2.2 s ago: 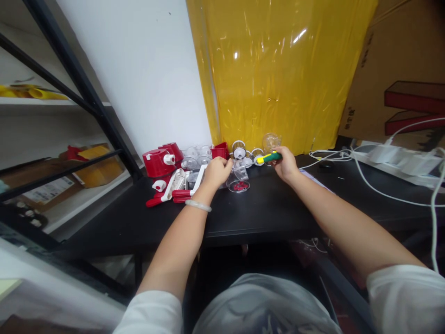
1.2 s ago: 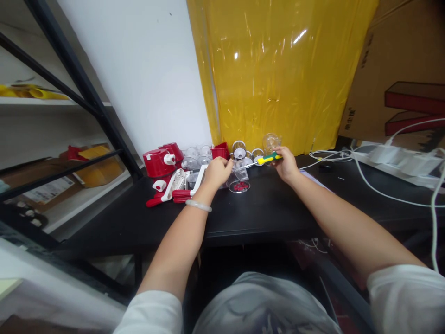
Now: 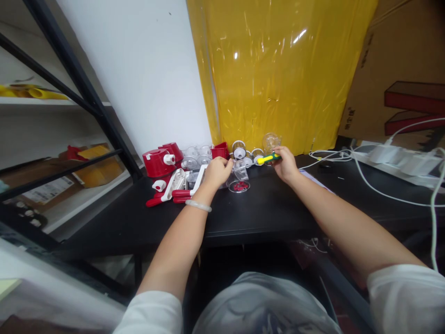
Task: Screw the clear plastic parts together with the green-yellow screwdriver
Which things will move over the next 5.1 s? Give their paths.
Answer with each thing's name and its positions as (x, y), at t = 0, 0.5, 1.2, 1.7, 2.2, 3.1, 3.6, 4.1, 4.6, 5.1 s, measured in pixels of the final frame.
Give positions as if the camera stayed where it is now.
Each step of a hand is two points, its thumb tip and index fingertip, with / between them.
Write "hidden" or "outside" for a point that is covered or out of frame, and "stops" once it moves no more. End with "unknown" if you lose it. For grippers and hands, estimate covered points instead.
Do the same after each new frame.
right hand: (273, 148)/(276, 151) (272, 149)/(277, 151) (274, 148)/(277, 151) (273, 145)/(277, 153) (276, 142)/(278, 152) (276, 145)/(277, 151) (274, 144)/(277, 152) (282, 139)/(277, 152) (275, 147)/(277, 151) (276, 144)/(276, 153)

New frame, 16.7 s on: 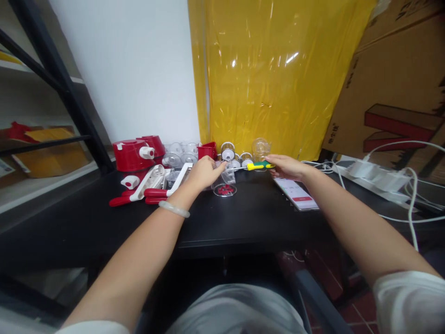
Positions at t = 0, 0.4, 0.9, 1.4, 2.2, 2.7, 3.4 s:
right hand: (263, 158)/(268, 163) (269, 151)/(267, 161) (272, 151)/(269, 159) (269, 156)/(270, 157) stops

